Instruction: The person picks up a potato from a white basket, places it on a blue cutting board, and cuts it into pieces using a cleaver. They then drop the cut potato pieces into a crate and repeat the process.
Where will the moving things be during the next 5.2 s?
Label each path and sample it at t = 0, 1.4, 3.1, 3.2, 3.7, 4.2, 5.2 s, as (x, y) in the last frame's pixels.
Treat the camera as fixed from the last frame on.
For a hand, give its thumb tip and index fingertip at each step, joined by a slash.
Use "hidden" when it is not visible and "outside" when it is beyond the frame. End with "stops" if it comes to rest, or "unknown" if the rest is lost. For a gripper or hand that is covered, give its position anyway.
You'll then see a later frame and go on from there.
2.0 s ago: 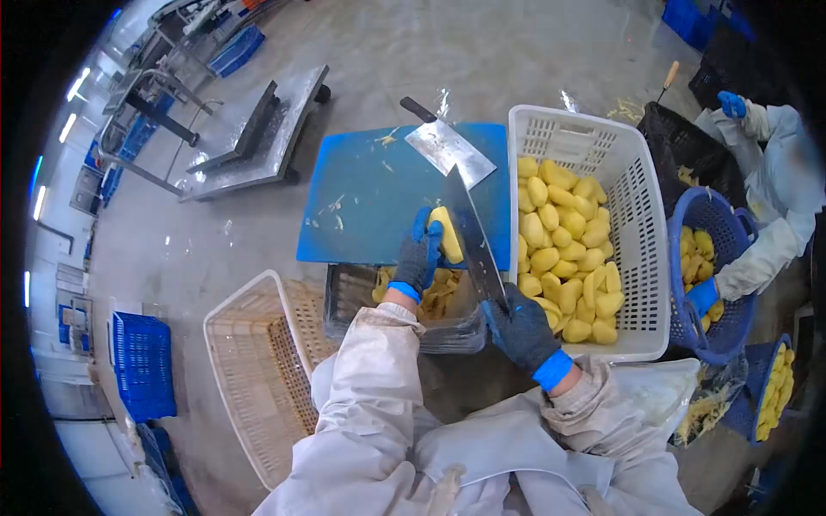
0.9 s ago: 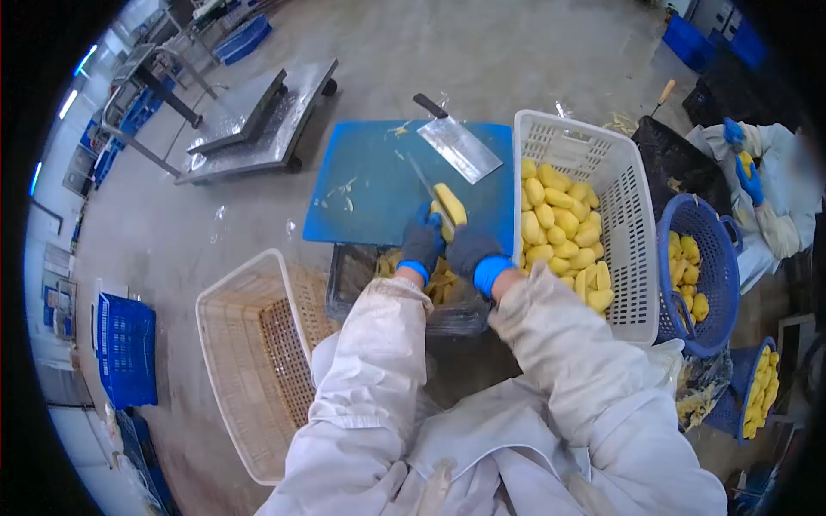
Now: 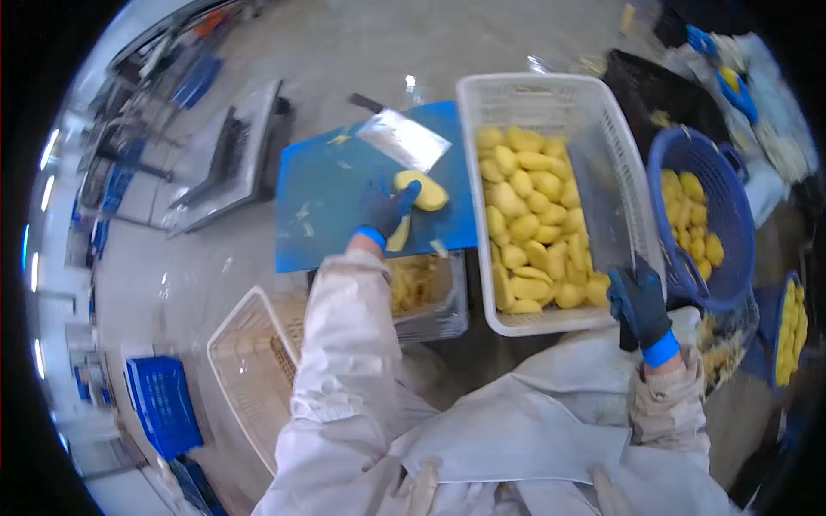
large steel cleaver: (607, 210) (633, 211) (637, 213) (596, 216) (406, 231) (396, 213) (641, 208)
peeled potato: hidden hidden (494, 226) (421, 214) (386, 225) (383, 224) (410, 201)
left hand: (408, 196)/(388, 168) (424, 269)/(424, 246) (494, 220)/(494, 203) (419, 204)/(412, 190) (375, 225)/(365, 215) (380, 228)/(370, 220) (432, 212)/(417, 189)
right hand: (612, 270)/(612, 266) (644, 271)/(643, 266) (640, 277)/(638, 274) (612, 282)/(609, 277) (435, 289)/(439, 270) (424, 253)/(437, 255) (648, 277)/(647, 281)

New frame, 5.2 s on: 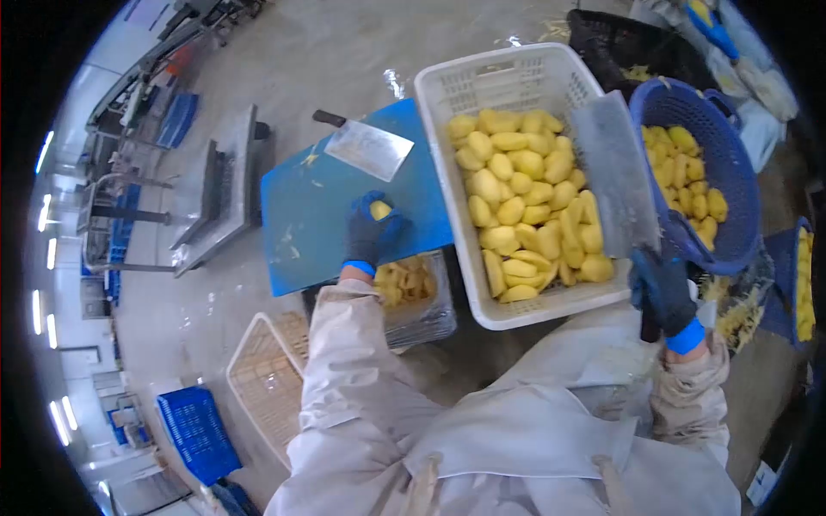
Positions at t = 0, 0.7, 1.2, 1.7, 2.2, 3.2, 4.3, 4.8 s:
large steel cleaver: (617, 178) (618, 179) (659, 175) (681, 188) (691, 190) (361, 231) (530, 183) (501, 213)
peeled potato: (379, 210) (351, 222) hidden hidden hidden hidden hidden hidden
peeled potato: hidden hidden hidden hidden hidden (362, 225) (355, 237) (353, 242)
left hand: (402, 217)/(384, 196) (327, 206)/(342, 183) (560, 237)/(562, 219) (571, 278)/(575, 276) (583, 276)/(590, 261) (344, 223)/(338, 214) (361, 226)/(325, 218) (361, 254)/(327, 237)
right hand: (634, 254)/(635, 259) (642, 251)/(641, 258) (669, 245)/(666, 245) (687, 256)/(684, 242) (693, 265)/(690, 252) (403, 279)/(417, 269) (554, 255)/(553, 248) (542, 283)/(540, 278)

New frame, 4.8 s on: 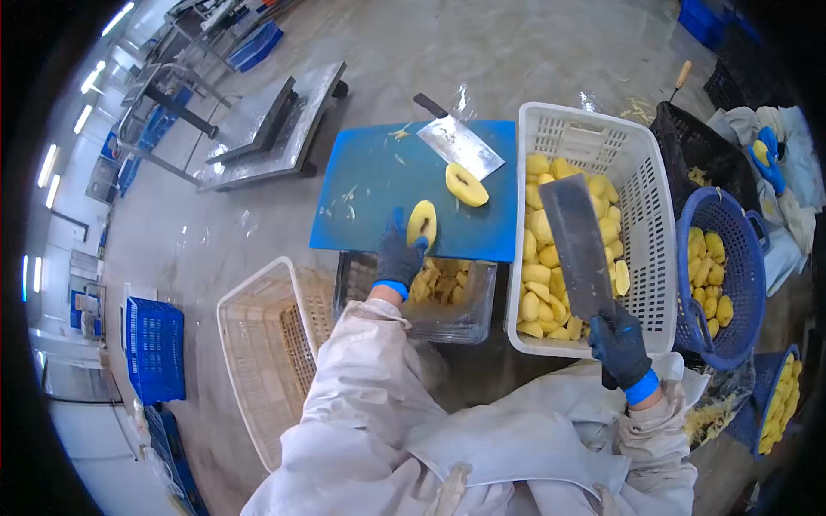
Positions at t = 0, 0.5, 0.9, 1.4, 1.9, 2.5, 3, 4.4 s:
large steel cleaver: (578, 250) (414, 234) (429, 241) (639, 252) (632, 251) (544, 254) (465, 236) (683, 281)
peeled potato: (422, 226) (423, 228) (414, 241) (459, 278) hidden hidden hidden hidden
peeled potato half: (466, 184) (466, 184) (466, 184) (466, 184) (466, 184) (460, 220) (457, 223) hidden
left hand: (425, 239)/(398, 211) (412, 249)/(405, 239) (415, 246)/(398, 225) (467, 275)/(459, 267) (446, 239)/(442, 230) (452, 220)/(446, 207) (446, 226)/(435, 216) (575, 313)/(579, 298)
right hand: (592, 318)/(590, 314) (459, 283)/(460, 272) (467, 287)/(472, 277) (631, 311)/(632, 310) (629, 316)/(628, 307) (559, 317)/(559, 315) (490, 291)/(497, 286) (683, 337)/(681, 335)

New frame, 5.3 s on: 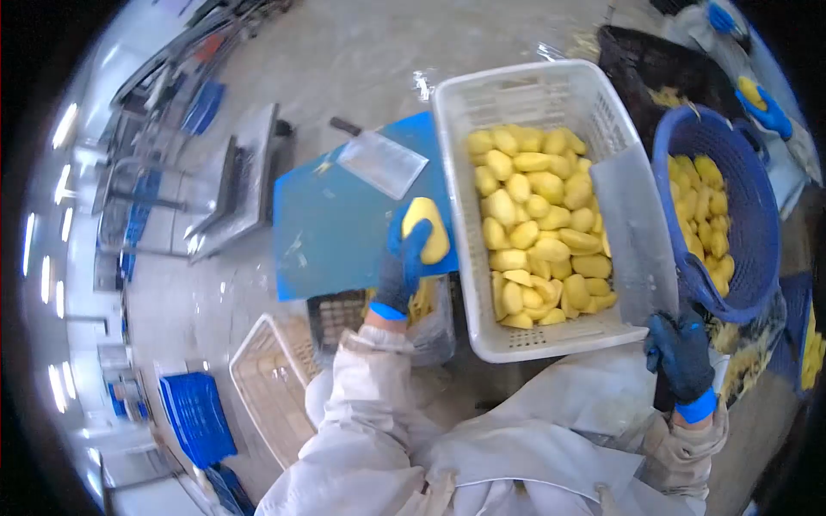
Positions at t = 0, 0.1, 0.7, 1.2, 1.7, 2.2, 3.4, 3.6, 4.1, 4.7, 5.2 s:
large steel cleaver: (635, 239) (575, 237) (372, 269) (335, 235) (391, 222) (563, 237) (687, 244) (683, 238) (567, 242) (368, 260) (359, 231)
peeled potato: (427, 230) (386, 246) (368, 254) (357, 242) (360, 255) (334, 256) hidden hidden hidden hidden hidden
peeled potato: hidden hidden hidden hidden hidden hidden hidden (610, 276) (391, 239) (375, 248) (377, 246)
left hand: (427, 228)/(421, 210) (380, 239)/(376, 226) (354, 250)/(354, 248) (356, 255)/(349, 244) (374, 263)/(350, 242) (307, 259)/(329, 235) (601, 274)/(607, 256) (607, 289)/(611, 273) (404, 251)/(394, 231) (363, 249)/(351, 234) (366, 249)/(352, 232)
right hand: (651, 319)/(649, 314) (603, 325)/(601, 319) (403, 322)/(417, 310) (374, 282)/(387, 274) (430, 293)/(433, 284) (586, 315)/(585, 306) (683, 322)/(681, 316) (685, 317)/(684, 309) (592, 332)/(589, 324) (395, 316)/(412, 302) (376, 277)/(397, 276)

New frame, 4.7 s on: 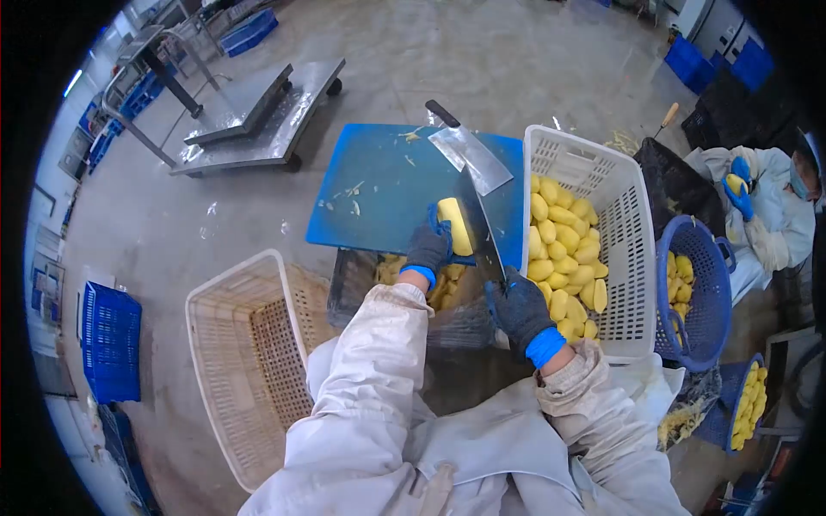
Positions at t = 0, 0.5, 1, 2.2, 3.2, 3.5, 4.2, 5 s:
large steel cleaver: (480, 228) (460, 203) (557, 252) (677, 298) (676, 298) (674, 293) (493, 234) (550, 220)
peeled potato: (454, 226) (457, 225) (445, 211) hidden hidden hidden hidden hidden
peeled potato: hidden hidden hidden hidden (587, 330) (609, 285) (462, 226) (454, 228)
left hand: (447, 222)/(433, 205) (448, 223)/(433, 203) (465, 240)/(448, 204) (573, 310)/(567, 291) (585, 331)/(588, 324) (607, 283)/(611, 271) (455, 212)/(447, 206) (445, 214)/(437, 210)
right hand: (492, 284)/(501, 278) (462, 249)/(473, 256) (566, 312)/(564, 310) (672, 338)/(668, 339) (673, 340)/(669, 336) (668, 336)/(665, 337) (507, 288)/(511, 283) (558, 280)/(551, 276)

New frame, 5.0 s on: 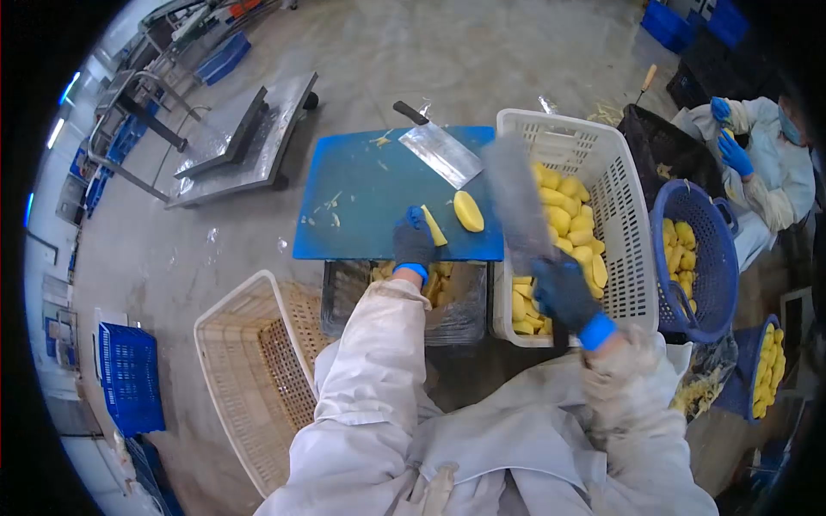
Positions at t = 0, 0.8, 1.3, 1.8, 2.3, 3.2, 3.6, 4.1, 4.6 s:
large steel cleaver: (519, 206) (666, 265) (664, 268) (670, 271) (666, 259) (643, 260) (640, 236) (462, 210) (436, 197)
peeled potato: hidden hidden hidden hidden hidden hidden (496, 220) (430, 209) (427, 209)
left hand: (420, 214)/(414, 211) (546, 267)/(530, 247) (585, 319)/(583, 309) (554, 286)/(557, 268) (561, 285)/(568, 278) (579, 260)/(566, 250) (515, 215)/(498, 201) (420, 209)/(407, 194) (417, 211)/(408, 204)
right hand: (534, 268)/(528, 264) (668, 310)/(665, 314) (669, 313)/(665, 311) (672, 317)/(668, 315) (668, 309)/(663, 307) (649, 304)/(649, 305) (643, 295)/(643, 297) (481, 263)/(488, 257) (446, 242)/(458, 248)

